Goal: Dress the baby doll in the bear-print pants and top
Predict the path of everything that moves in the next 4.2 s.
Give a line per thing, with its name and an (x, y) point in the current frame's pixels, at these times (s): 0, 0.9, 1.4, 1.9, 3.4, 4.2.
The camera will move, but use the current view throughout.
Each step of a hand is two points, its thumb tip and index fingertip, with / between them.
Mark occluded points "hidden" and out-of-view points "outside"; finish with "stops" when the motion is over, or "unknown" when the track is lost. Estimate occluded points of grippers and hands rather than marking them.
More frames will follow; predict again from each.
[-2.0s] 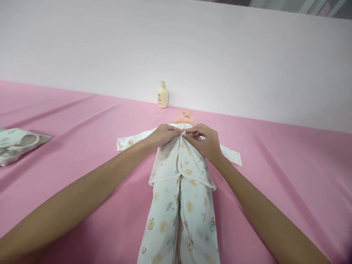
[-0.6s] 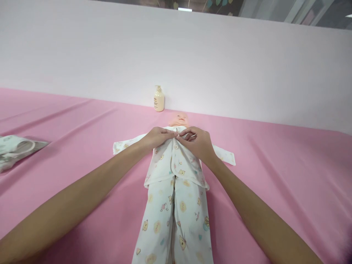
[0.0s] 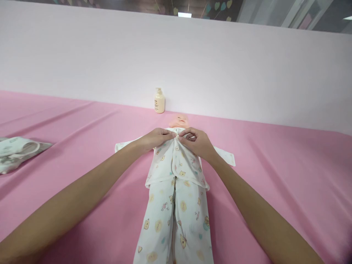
left hand: (183, 137)/(177, 142) (177, 128)/(177, 128) (177, 125)/(178, 128) (178, 127)/(179, 128) (177, 129)/(176, 127) (179, 129)/(178, 131)
right hand: (177, 138)/(180, 137) (180, 127)/(180, 127) (178, 126)/(181, 126) (178, 127)/(181, 126) (179, 130)/(178, 129) (180, 127)/(182, 124)

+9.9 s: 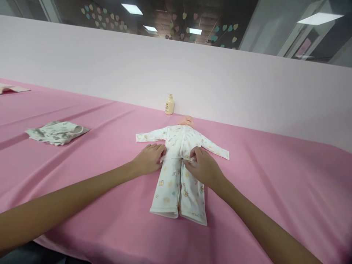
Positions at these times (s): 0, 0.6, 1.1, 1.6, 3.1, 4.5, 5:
left hand: (163, 160)/(162, 157) (168, 158)/(169, 153) (181, 156)/(178, 157) (184, 142)/(180, 142) (187, 140)/(183, 144) (184, 145)/(184, 141) (187, 130)/(181, 134)
right hand: (187, 160)/(193, 159) (188, 154)/(191, 159) (186, 135)/(188, 141) (185, 141)/(187, 144) (185, 142)/(187, 144) (191, 140)/(196, 144) (190, 131)/(189, 133)

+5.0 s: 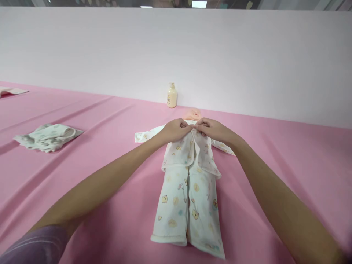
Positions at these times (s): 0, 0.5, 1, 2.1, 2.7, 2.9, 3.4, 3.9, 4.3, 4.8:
left hand: (194, 127)/(186, 133) (193, 129)/(185, 134) (193, 127)/(187, 134) (195, 125)/(188, 132) (194, 123)/(188, 126) (191, 121)/(189, 126) (191, 121)/(189, 123) stops
right hand: (197, 128)/(196, 130) (193, 133)/(194, 133) (192, 130)/(198, 134) (193, 130)/(200, 131) (189, 123)/(192, 124) stops

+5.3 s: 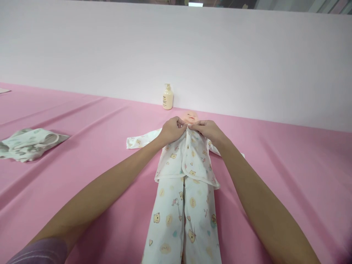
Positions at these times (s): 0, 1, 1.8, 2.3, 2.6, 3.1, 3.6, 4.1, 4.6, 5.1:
bear-print baby top: (186, 152) (185, 152) (186, 152) (187, 153) (186, 153) (186, 144) (186, 146) (187, 150) (185, 154) (186, 152)
left hand: (187, 124)/(183, 126) (186, 125)/(183, 126) (186, 123)/(183, 125) (189, 125)/(184, 127) (191, 131)/(182, 131) (155, 123)/(152, 126) (159, 157)/(151, 152) (148, 156)/(142, 161) (128, 160)/(121, 164) (132, 160)/(134, 152)
right hand: (187, 126)/(191, 129) (186, 128)/(188, 124) (188, 124)/(188, 125) (198, 119)/(201, 127) (194, 128)/(197, 123) (219, 135)/(222, 131) (215, 166)/(222, 162) (230, 170)/(237, 177) (252, 184)/(259, 189) (245, 184)/(237, 171)

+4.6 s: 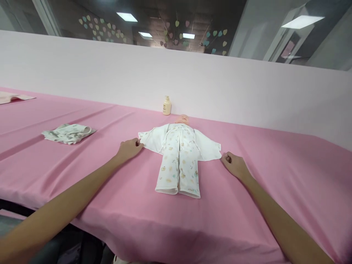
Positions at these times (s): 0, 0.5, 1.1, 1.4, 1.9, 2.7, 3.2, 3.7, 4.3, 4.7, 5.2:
left hand: (142, 144)/(138, 146) (145, 144)/(145, 140) (157, 126)/(156, 127) (154, 127)/(155, 130) unknown
right hand: (222, 158)/(227, 161) (217, 157)/(214, 152) (208, 133)/(208, 130) (207, 134)/(203, 136) (194, 131)/(191, 134) (220, 144)/(218, 144) (222, 144)/(223, 143) (185, 133)/(188, 125) (188, 140)/(191, 135) (184, 145)/(193, 142) (184, 150)/(193, 145)

